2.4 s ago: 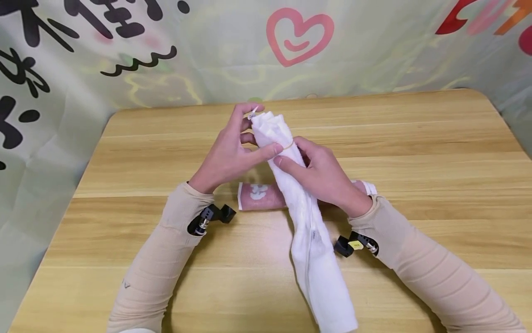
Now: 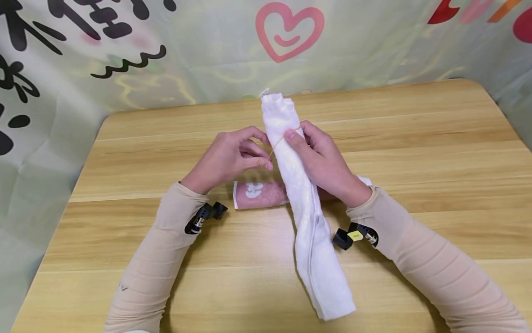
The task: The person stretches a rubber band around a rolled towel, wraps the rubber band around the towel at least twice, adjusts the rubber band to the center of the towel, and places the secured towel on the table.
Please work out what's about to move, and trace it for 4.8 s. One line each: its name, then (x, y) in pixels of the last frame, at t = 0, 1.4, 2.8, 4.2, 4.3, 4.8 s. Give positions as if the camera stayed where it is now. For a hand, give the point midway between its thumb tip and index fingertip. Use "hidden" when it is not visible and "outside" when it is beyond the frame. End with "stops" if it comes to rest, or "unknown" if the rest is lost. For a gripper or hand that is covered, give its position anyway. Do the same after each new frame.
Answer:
white rolled towel: (305, 203) (307, 200) (313, 199) (312, 192) (312, 190) (315, 186)
left hand: (275, 158) (275, 149) (276, 174) (264, 116) (262, 116) (271, 114)
right hand: (289, 133) (293, 128) (298, 125) (304, 116) (306, 114) (316, 109)

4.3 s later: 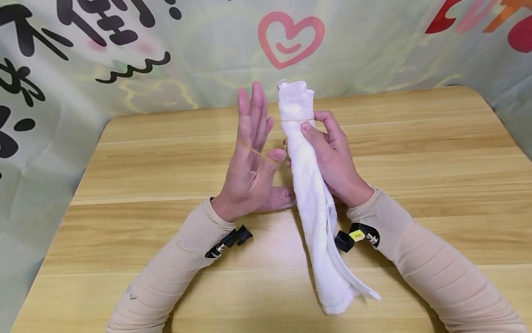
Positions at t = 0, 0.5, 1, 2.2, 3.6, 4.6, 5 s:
white rolled towel: (313, 194) (316, 190) (311, 193) (309, 203) (313, 217) stops
orange rubber band: (278, 146) (286, 144) (283, 140) (278, 138) (274, 156) (271, 160) (274, 157)
left hand: (265, 121) (274, 119) (279, 120) (284, 123) (276, 140) (274, 147) (274, 136)
right hand: (307, 120) (317, 115) (314, 119) (294, 139) (280, 158) (276, 161) (279, 157)

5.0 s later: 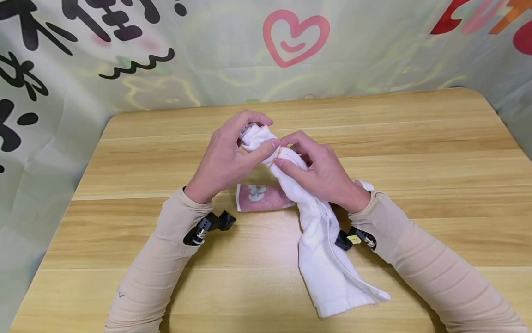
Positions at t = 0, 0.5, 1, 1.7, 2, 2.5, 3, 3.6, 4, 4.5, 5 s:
white rolled towel: (316, 216) (315, 210) (314, 206) (313, 203) (313, 203) (310, 207) (310, 209) (313, 207) (314, 204) (318, 201) (318, 201)
orange rubber band: (277, 155) (281, 149) (284, 144) stops
left hand: (277, 134) (269, 118) (268, 123) (276, 145) (284, 148) (285, 149) (285, 151) (279, 158) (281, 147) (281, 167) (294, 178)
right hand: (282, 156) (289, 148) (295, 141) (299, 138) (297, 139) (293, 142) (293, 144) (297, 140) (300, 139) (306, 133) (307, 132)

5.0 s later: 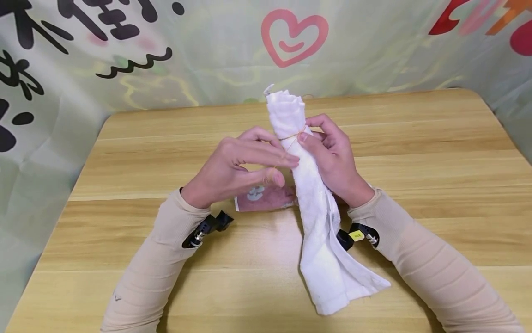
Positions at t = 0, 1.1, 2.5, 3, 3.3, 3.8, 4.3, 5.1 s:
orange rubber band: (285, 142) (275, 161) (284, 136) (278, 143) (282, 151) (285, 158) hidden hidden
left hand: (293, 178) (298, 143) (280, 112) (280, 112) (286, 124) (292, 134) (291, 133) (286, 147)
right hand: (305, 132) (308, 129) (313, 132) (303, 141) (296, 145) (295, 154) (292, 159) (286, 161)

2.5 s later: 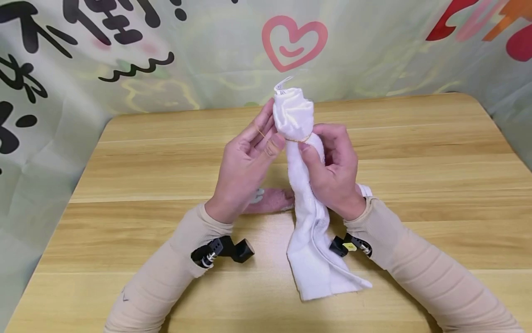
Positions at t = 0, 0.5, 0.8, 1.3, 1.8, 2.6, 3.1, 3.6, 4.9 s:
white rolled towel: (308, 199) (316, 202) (319, 204) (323, 209) (323, 210) (322, 212) (322, 211) (317, 210) (304, 219)
orange rubber band: (284, 140) (278, 146) (282, 154) (285, 161) hidden hidden (276, 161) (279, 156) (276, 157)
left hand: (280, 116) (280, 116) (286, 128) (292, 138) (291, 137) (286, 150) (282, 143) (276, 129) (276, 132)
right hand: (313, 136) (302, 144) (296, 148) (294, 157) (292, 162) (286, 164) (286, 159) (288, 154) (292, 149)

